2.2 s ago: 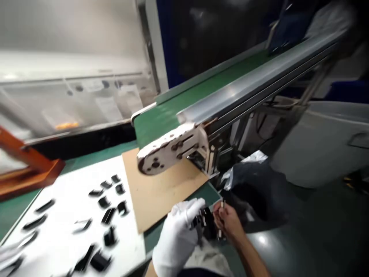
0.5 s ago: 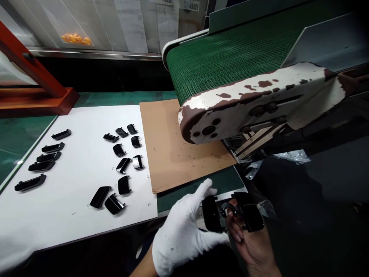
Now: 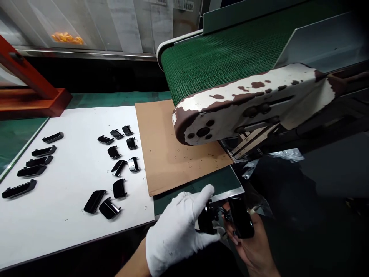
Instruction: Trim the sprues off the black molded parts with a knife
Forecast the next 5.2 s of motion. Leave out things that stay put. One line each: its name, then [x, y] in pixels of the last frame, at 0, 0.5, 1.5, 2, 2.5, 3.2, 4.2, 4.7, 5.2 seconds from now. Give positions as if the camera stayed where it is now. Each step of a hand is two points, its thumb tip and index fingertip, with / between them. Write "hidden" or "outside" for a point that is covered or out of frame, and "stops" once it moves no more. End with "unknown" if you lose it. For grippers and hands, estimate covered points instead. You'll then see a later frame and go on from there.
craft knife with cream handle: [253, 211] [258, 216] [244, 226] [238, 230] [253, 247] [226, 222] [212, 223] stops
glossy black molded part: [206, 218] [205, 226] [212, 249] [195, 240] [190, 231] [168, 177] stops
glossy black molded part: [241, 217] [244, 226] [233, 230] [228, 232] [236, 249] [200, 216] [183, 235] [180, 225] [204, 257]
black plastic sprue: [220, 212] [222, 221] [214, 227] [210, 230] [220, 240] [216, 215] [202, 230] [192, 218] hidden
left hand: [219, 238]/[214, 186] [220, 244]/[223, 191] [234, 274]/[212, 210] [216, 256]/[215, 223] [193, 243]/[199, 216] [198, 234]/[183, 180] [205, 267]/[195, 199] [186, 230]/[183, 197] [201, 241]/[197, 219]
right hand: [227, 220]/[226, 213] [248, 236]/[224, 221] unknown

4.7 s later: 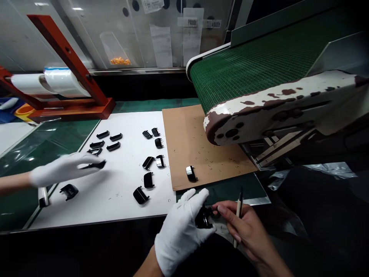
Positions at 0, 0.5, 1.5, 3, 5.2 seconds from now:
craft knife with cream handle: [238, 218] [236, 220] [319, 226] hidden hidden
glossy black molded part: [203, 217] [226, 249] [211, 214] [212, 228] [147, 172]
left hand: [208, 224]/[207, 192] [224, 235]/[219, 215] [231, 232]/[218, 189] [233, 258]/[222, 199] [158, 180]/[143, 160]
right hand: [218, 206]/[212, 210] [233, 228]/[224, 240] [309, 208]/[297, 204] [206, 266]/[212, 219] unknown

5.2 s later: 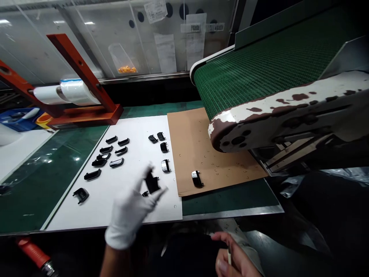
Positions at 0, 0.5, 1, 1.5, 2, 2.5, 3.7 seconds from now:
glossy black molded part: [197, 179] [197, 179] [199, 181] [222, 221] [228, 232] stops
glossy black molded part: [152, 182] [128, 174] [128, 179] stops
left hand: [163, 187]/[149, 165] [146, 172]/[132, 161] [200, 192]/[201, 166] [242, 261]/[214, 185] [246, 265]/[225, 192] [250, 268]/[224, 194] [252, 263]/[226, 193]

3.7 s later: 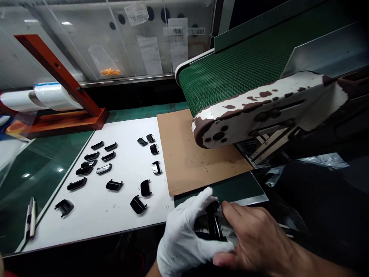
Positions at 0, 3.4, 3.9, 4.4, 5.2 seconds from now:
left hand: [236, 249]/[211, 188] outside outside outside outside

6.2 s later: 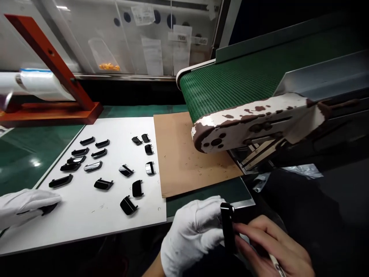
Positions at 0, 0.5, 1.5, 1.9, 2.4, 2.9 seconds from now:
craft knife with cream handle: [276, 263] [253, 249] [248, 222] [240, 214] [245, 224] [259, 223]
pair of black molded parts on a sprue: [228, 227] [216, 223] [202, 210] [214, 223] [232, 216] [231, 223]
left hand: [232, 237]/[236, 213] [218, 230]/[223, 210] [202, 203]/[205, 196] [212, 208]/[213, 200] [191, 202]/[192, 187] [228, 252]/[218, 182]
right hand: [240, 237]/[232, 226] [228, 231]/[220, 221] [225, 211]/[221, 205] [228, 219]/[220, 206] [236, 211]/[235, 209] [233, 218]/[233, 215]

